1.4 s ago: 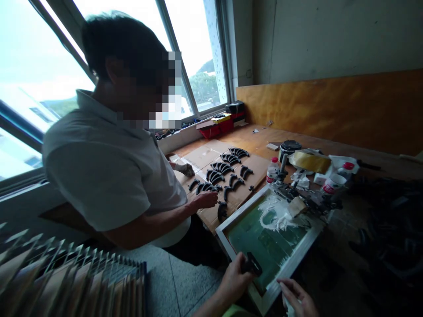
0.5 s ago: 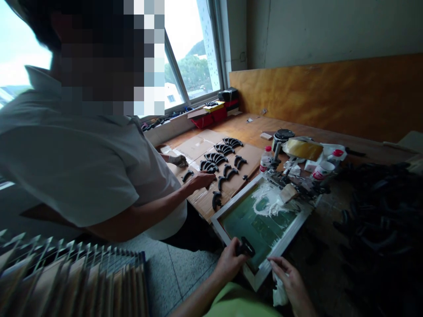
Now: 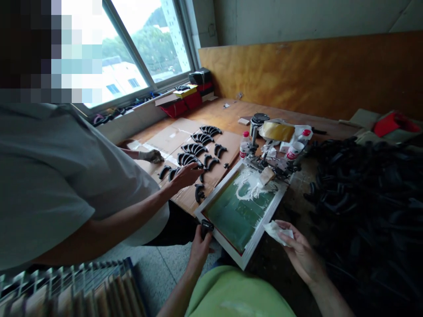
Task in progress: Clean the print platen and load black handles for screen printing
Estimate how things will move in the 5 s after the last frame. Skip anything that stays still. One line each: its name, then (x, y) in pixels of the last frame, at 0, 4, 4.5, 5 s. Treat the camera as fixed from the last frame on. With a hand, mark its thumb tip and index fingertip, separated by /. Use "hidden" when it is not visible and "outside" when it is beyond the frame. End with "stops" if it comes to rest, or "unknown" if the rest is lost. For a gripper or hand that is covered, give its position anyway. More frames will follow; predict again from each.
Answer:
screen printing frame with green mesh: (241, 210) (234, 204) (237, 196) (241, 186)
black plastic handle: (206, 228) (205, 206) (224, 188) (252, 163)
crumpled white tissue: (278, 232) hidden (307, 176) hidden
left hand: (213, 230)/(207, 226) (204, 213)/(200, 209) unknown

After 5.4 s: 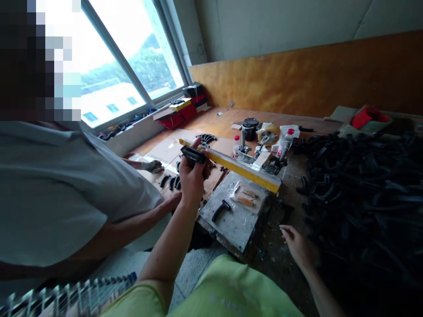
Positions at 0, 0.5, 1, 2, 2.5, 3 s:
black plastic handle: (193, 156) (252, 231) (290, 232) hidden hidden (299, 224)
folded white tissue: hidden hidden hidden (299, 127) (297, 119) (331, 146)
left hand: (205, 152)/(202, 144) (250, 237)/(247, 234) (279, 240)/(279, 228) unknown
right hand: (284, 231)/(281, 228) (289, 242)/(283, 240) (308, 239)/(302, 237) (300, 136)/(297, 136) (299, 113)/(295, 116) (334, 151)/(334, 150)

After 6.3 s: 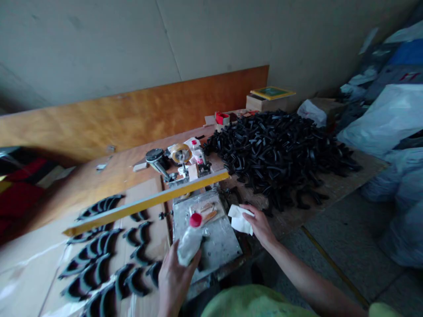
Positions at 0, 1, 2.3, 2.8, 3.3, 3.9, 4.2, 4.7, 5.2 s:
black plastic handle: (245, 207) (245, 207) (245, 207) (245, 207) (245, 207) (244, 205) (244, 203) (195, 246) (195, 244)
folded white tissue: (241, 219) (250, 222) (232, 234) (247, 248) (255, 258) (290, 268) (292, 264) (270, 245) (263, 247)
clear plastic bottle with red cap: hidden (233, 211) hidden hidden (157, 176) stops
right hand: (243, 212)/(240, 205) (255, 208)/(249, 204) (235, 225)/(235, 221) (250, 240)/(253, 237) (259, 251)/(259, 246) (294, 260)/(291, 255) (296, 257)/(293, 250) (271, 236)/(270, 231) (263, 239)/(262, 233)

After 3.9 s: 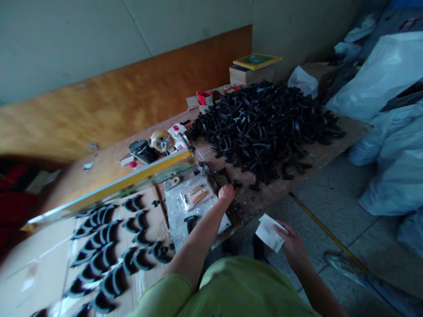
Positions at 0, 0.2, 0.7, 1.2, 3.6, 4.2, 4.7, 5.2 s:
black plastic handle: (231, 184) (231, 183) (188, 226) (187, 224) hidden hidden hidden hidden
folded white tissue: (271, 232) (274, 228) (254, 216) (247, 218) (230, 211) (242, 210) (237, 211) (243, 203)
left hand: (236, 190)/(233, 189) (231, 193)/(227, 191) (179, 232)/(176, 235) (191, 232)/(187, 232) (159, 213)/(162, 212) (172, 234)/(170, 234) unknown
right hand: (274, 226)/(273, 222) (276, 223)/(276, 218) (254, 208)/(254, 204) (247, 212)/(247, 207) (231, 203)/(234, 200) (241, 202)/(242, 201) (236, 202)/(237, 203) (242, 195)/(243, 196)

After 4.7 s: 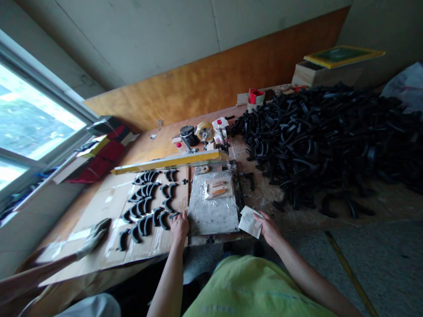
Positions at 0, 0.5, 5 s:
folded white tissue: (251, 222) (260, 218) hidden
right hand: (252, 214)/(253, 214) (262, 210)/(262, 211) (252, 156)/(248, 154)

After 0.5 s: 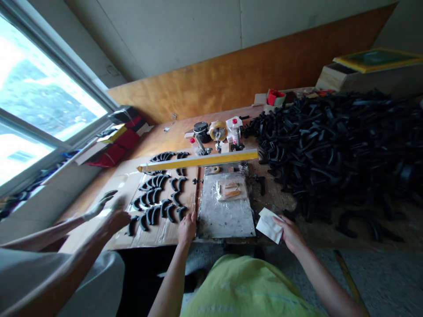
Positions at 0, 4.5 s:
left hand: (194, 214)/(195, 217) (230, 214)/(219, 213)
right hand: (272, 218)/(272, 218) (265, 159)/(261, 157)

